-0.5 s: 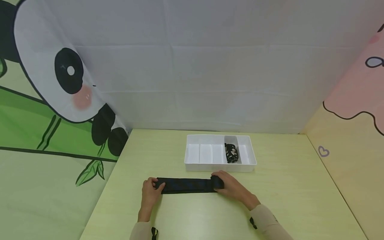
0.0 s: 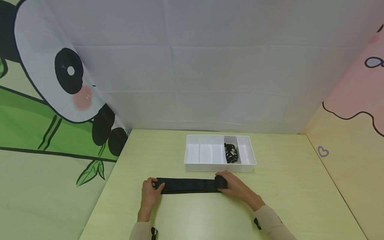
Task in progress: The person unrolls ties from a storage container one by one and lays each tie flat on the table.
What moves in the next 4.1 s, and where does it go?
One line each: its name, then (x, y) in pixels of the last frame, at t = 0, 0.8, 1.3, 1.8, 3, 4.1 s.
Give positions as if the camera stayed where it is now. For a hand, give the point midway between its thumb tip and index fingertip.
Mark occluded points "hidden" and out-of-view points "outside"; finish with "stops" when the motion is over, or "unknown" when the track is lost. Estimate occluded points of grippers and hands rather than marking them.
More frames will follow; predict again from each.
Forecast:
dark navy tie: (190, 186) (191, 186) (193, 187) (198, 183) (204, 180) (208, 180)
right hand: (212, 181) (216, 182) (220, 182) (226, 179) (236, 175) (243, 176)

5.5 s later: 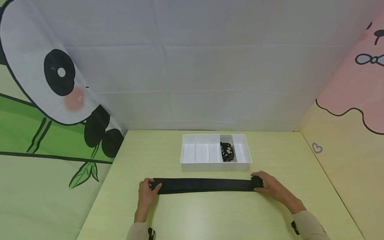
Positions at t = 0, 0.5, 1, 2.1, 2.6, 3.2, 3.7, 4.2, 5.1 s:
dark navy tie: (206, 185) (207, 184) (209, 185) (212, 184) (214, 185) (216, 185) (217, 185) (219, 185) (222, 185)
right hand: (247, 182) (250, 182) (253, 181) (259, 182) (262, 182) (266, 183) (268, 183) (271, 183) (277, 184)

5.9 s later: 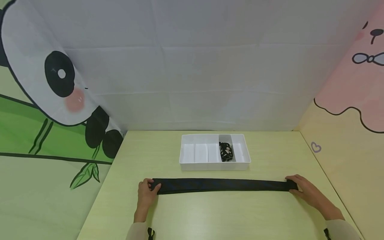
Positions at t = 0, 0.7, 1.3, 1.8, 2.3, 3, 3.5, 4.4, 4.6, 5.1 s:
dark navy tie: (223, 185) (225, 185) (226, 185) (228, 185) (229, 185) (230, 185) (231, 185) (232, 185) stops
right hand: (281, 184) (284, 184) (287, 185) (289, 186) (291, 187) (294, 186) (298, 185) (302, 183) (305, 183) (308, 184)

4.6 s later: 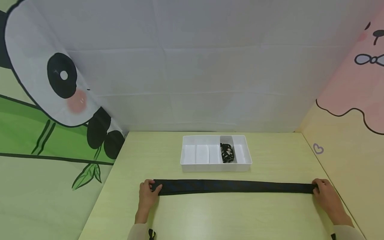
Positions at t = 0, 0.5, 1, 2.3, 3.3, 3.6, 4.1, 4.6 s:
right hand: (307, 185) (311, 186) (314, 188) (307, 181) (293, 171) (287, 168) (280, 163) (274, 160)

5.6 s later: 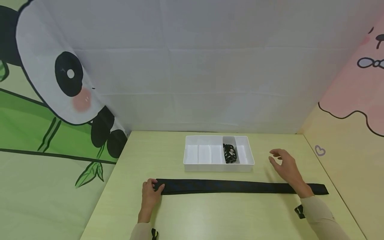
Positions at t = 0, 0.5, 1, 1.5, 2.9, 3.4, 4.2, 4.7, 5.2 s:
right hand: (264, 155) (258, 153) (252, 151) (244, 151) (228, 147) (222, 149) (221, 151) stops

